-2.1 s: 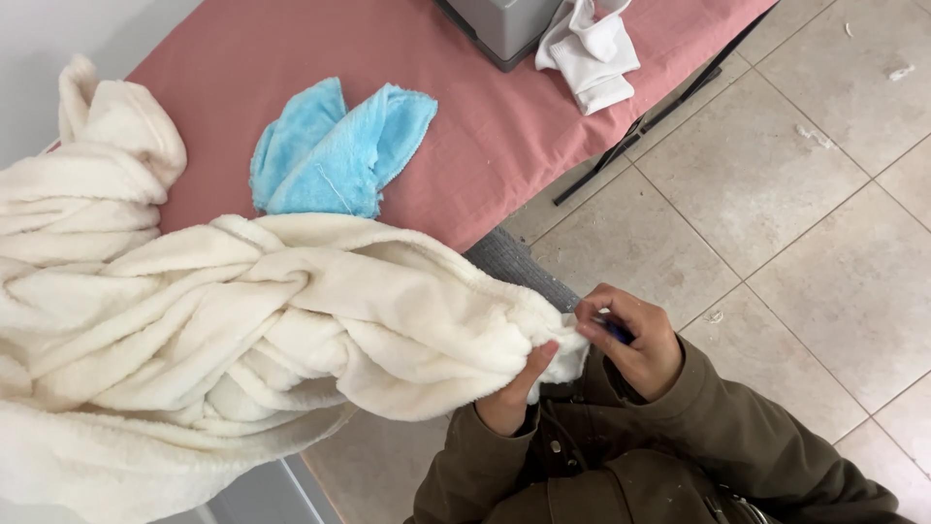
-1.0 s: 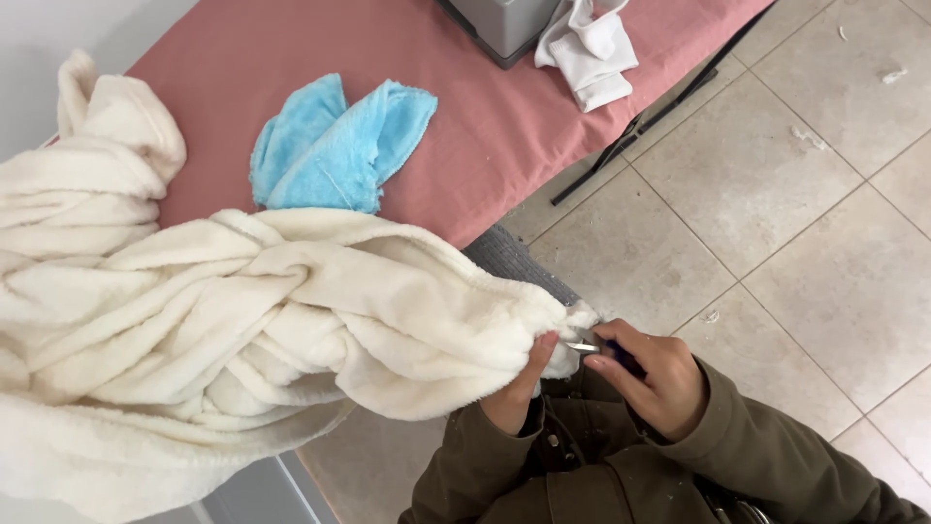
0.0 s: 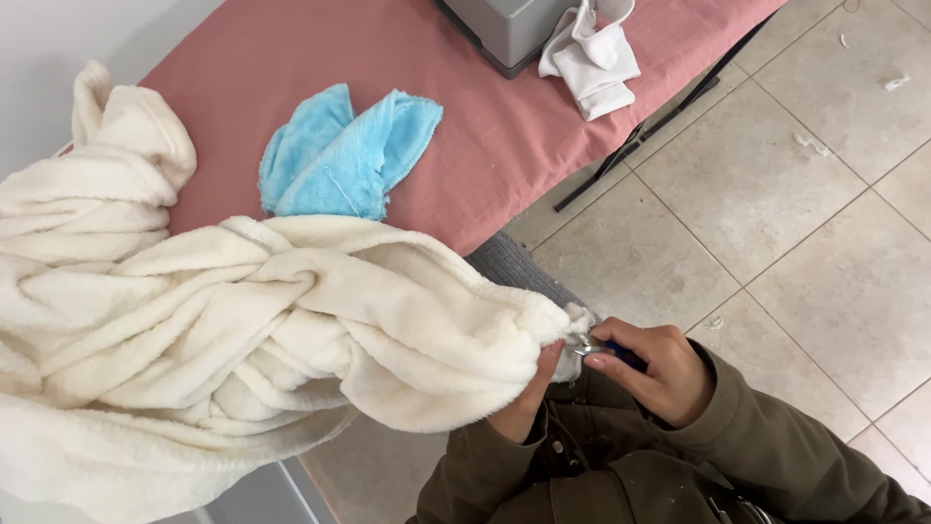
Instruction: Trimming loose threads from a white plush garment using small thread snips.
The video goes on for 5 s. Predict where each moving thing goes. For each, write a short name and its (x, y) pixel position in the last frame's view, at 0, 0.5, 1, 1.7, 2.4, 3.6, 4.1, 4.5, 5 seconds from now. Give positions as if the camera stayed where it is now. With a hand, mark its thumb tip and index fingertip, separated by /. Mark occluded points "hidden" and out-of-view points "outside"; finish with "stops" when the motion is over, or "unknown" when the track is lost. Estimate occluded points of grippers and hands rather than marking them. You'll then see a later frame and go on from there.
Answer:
blue thread snips: (602, 348) (596, 339) (597, 346) (626, 332) (598, 348) (598, 347) (598, 350) (598, 341) (631, 323)
left hand: (558, 346)/(562, 325) (559, 349)/(563, 324) (538, 350)/(543, 325) (551, 342)/(551, 322) (552, 346)/(554, 330) (563, 357)/(566, 337) (558, 359)/(562, 338) (555, 353)/(558, 328) (531, 347)/(528, 321)
right hand: (592, 361)/(591, 346) (573, 352)/(576, 323) (589, 352)/(579, 331) (601, 349)/(612, 319) (588, 364)/(590, 341) (583, 356)/(585, 345) (586, 369)/(588, 351) (587, 352)/(578, 321) (606, 313)/(609, 306)

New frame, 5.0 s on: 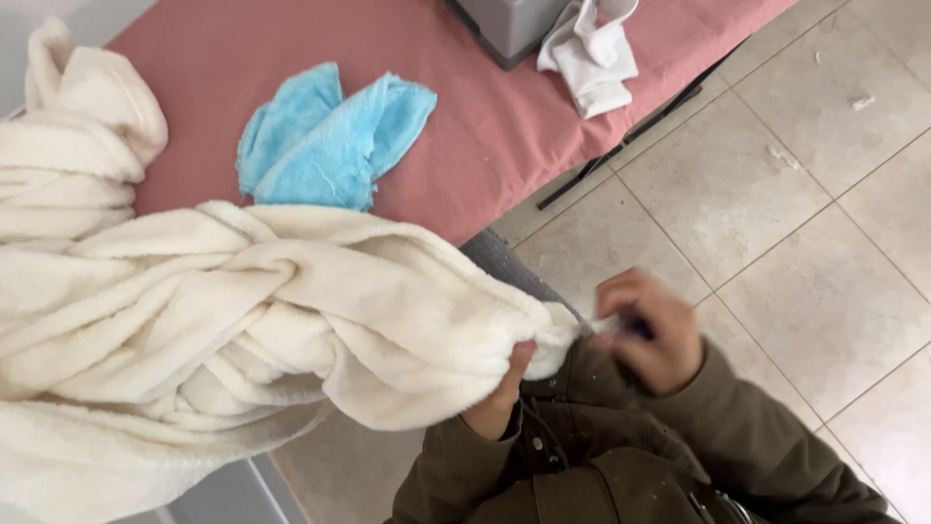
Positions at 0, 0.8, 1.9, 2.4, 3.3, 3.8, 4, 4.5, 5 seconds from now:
white plush garment: (244, 311) (248, 314) (244, 325) (248, 323) (251, 318) (258, 314) (259, 314) (261, 334) (257, 329)
blue thread snips: (628, 326) (585, 345) (594, 359) (586, 355) (587, 353) (590, 352) (590, 349) (591, 349) (610, 349)
left hand: (527, 344)/(525, 319) (532, 335)/(544, 314) (548, 352)/(549, 332) (550, 361)/(555, 343) (551, 363)/(556, 348) (555, 359)/(557, 346) (554, 355)/(557, 340) (547, 342)/(548, 322) (549, 352)/(549, 325)
right hand: (604, 315)/(608, 308) (571, 342)/(570, 327) (590, 380)/(592, 349) (574, 371)/(576, 353) (572, 368)/(580, 352) (577, 365)/(579, 353) (581, 356)/(578, 358) (580, 356)/(581, 358) (573, 369)/(588, 331)

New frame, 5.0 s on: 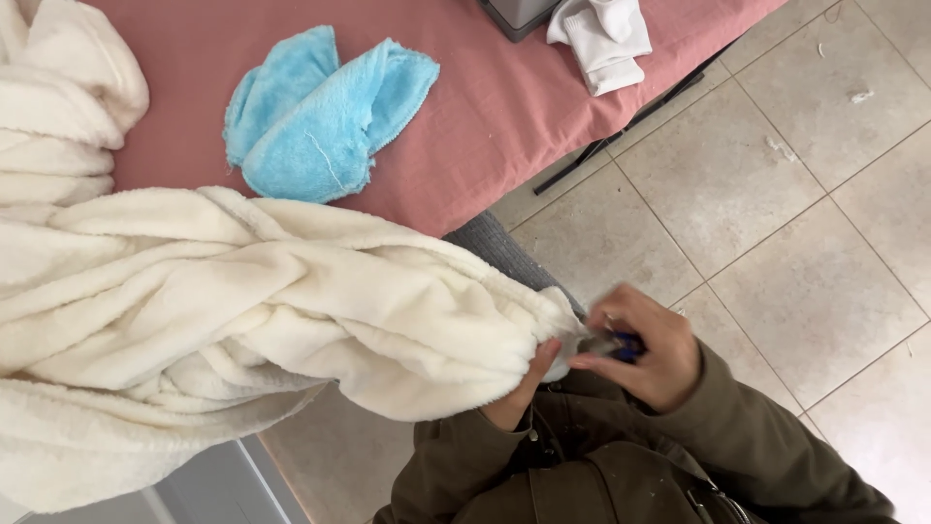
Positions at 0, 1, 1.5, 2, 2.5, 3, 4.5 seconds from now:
white plush garment: (252, 309) (213, 252) (292, 224) (365, 222) (315, 162) (301, 187) (307, 220)
blue thread snips: (614, 345) (670, 305) (654, 299) (641, 294) (630, 289) (634, 301) (623, 309)
left hand: (552, 345)/(552, 317) (481, 408)/(488, 370) (468, 237)/(473, 207) outside (524, 202)/(536, 162) (603, 304)/(574, 293) (583, 308)/(581, 309)
right hand: (576, 363)/(593, 325) (630, 302)/(642, 288) unknown

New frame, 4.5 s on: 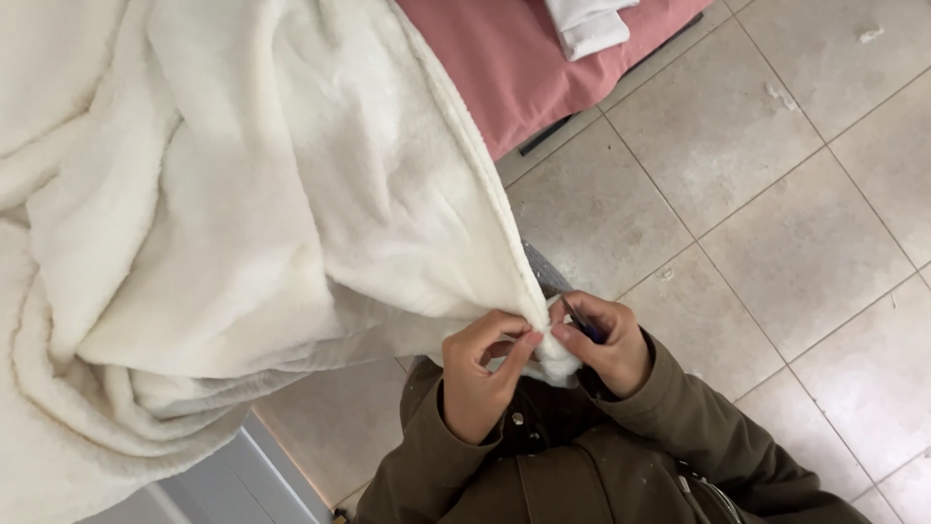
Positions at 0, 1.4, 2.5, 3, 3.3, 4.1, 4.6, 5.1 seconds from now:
white plush garment: (233, 240) (250, 221) (251, 222) (251, 225) (248, 224) (249, 221) (251, 221) (242, 238)
blue thread snips: (585, 325) (590, 348) (595, 325) (606, 328) (594, 324) (577, 337) (588, 332) (583, 362)
left hand: (537, 334)/(534, 334) (548, 336)/(545, 326) (534, 333)/(539, 325) (526, 323)/(513, 306) (533, 314)/(511, 261) (535, 333)/(537, 300) (543, 334)/(552, 319) (545, 328)/(551, 314)
right hand: (559, 330)/(553, 327) (580, 354)/(569, 352) (568, 326)/(570, 316) (571, 330)/(573, 319) (557, 336)/(556, 319) (564, 338)/(565, 306) (571, 339)/(577, 311) (568, 373)/(576, 344)

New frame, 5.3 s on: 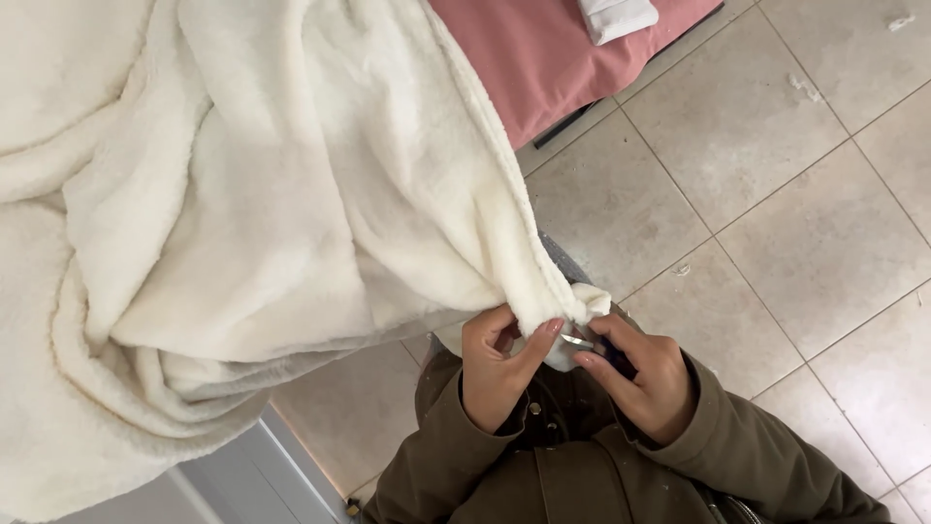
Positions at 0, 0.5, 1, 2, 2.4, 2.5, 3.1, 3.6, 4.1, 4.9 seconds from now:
white plush garment: (255, 233) (262, 226) (265, 222) (268, 227) (262, 220) (265, 218) (272, 211) stops
blue thread snips: (596, 346) (603, 331) (623, 322) (606, 308) (593, 292) (609, 301) (604, 344) (597, 329) (627, 325) (616, 301)
right hand: (582, 357)/(587, 331) (589, 335)/(580, 323) (606, 327)/(603, 319) (576, 309)/(577, 310) (574, 302)/(568, 303) (594, 296)/(584, 293) (590, 354)/(585, 333) (595, 330)/(596, 353) (619, 332)/(612, 334) (582, 302)/(586, 294)

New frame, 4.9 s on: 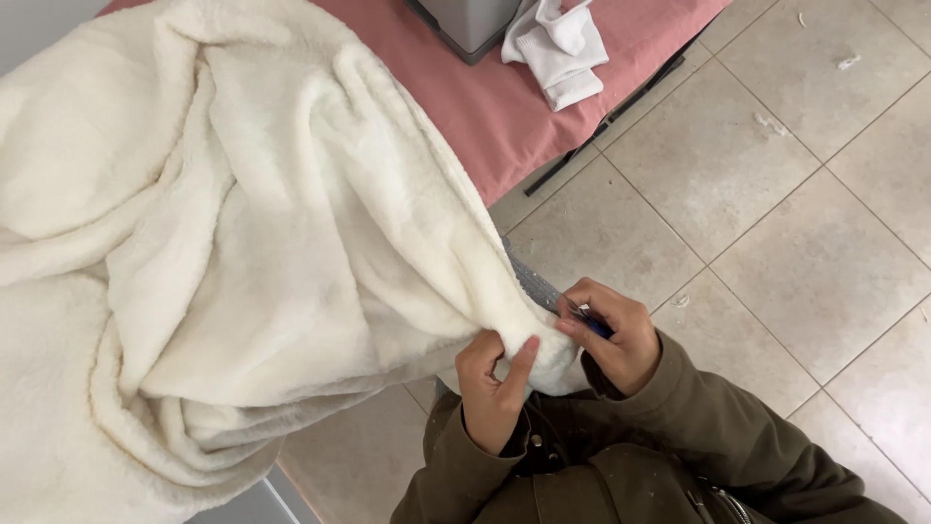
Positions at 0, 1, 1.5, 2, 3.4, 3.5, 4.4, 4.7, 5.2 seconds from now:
white plush garment: (271, 274) (274, 268) (279, 267) (281, 264) (270, 274) (269, 273) (279, 271) (283, 264) (288, 266)
blue thread snips: (591, 320) (589, 350) (588, 350) (570, 340) (599, 328) (597, 328) (621, 357) (596, 346) (587, 340)
left hand: (532, 340)/(528, 345) (546, 342)/(544, 328) (547, 341)/(543, 326) (548, 343)/(544, 326) (534, 326)/(536, 334) (537, 327)/(538, 335) (553, 331)/(551, 327) (557, 334)/(553, 323) (557, 341)/(556, 329)
right hand: (560, 324)/(563, 316) (573, 363)/(568, 344) (573, 359)/(570, 347) (577, 342)/(578, 367) (566, 330)/(568, 318) (561, 336)/(564, 312) (602, 371)/(595, 341) (584, 359)/(580, 336) (584, 346)/(573, 353)

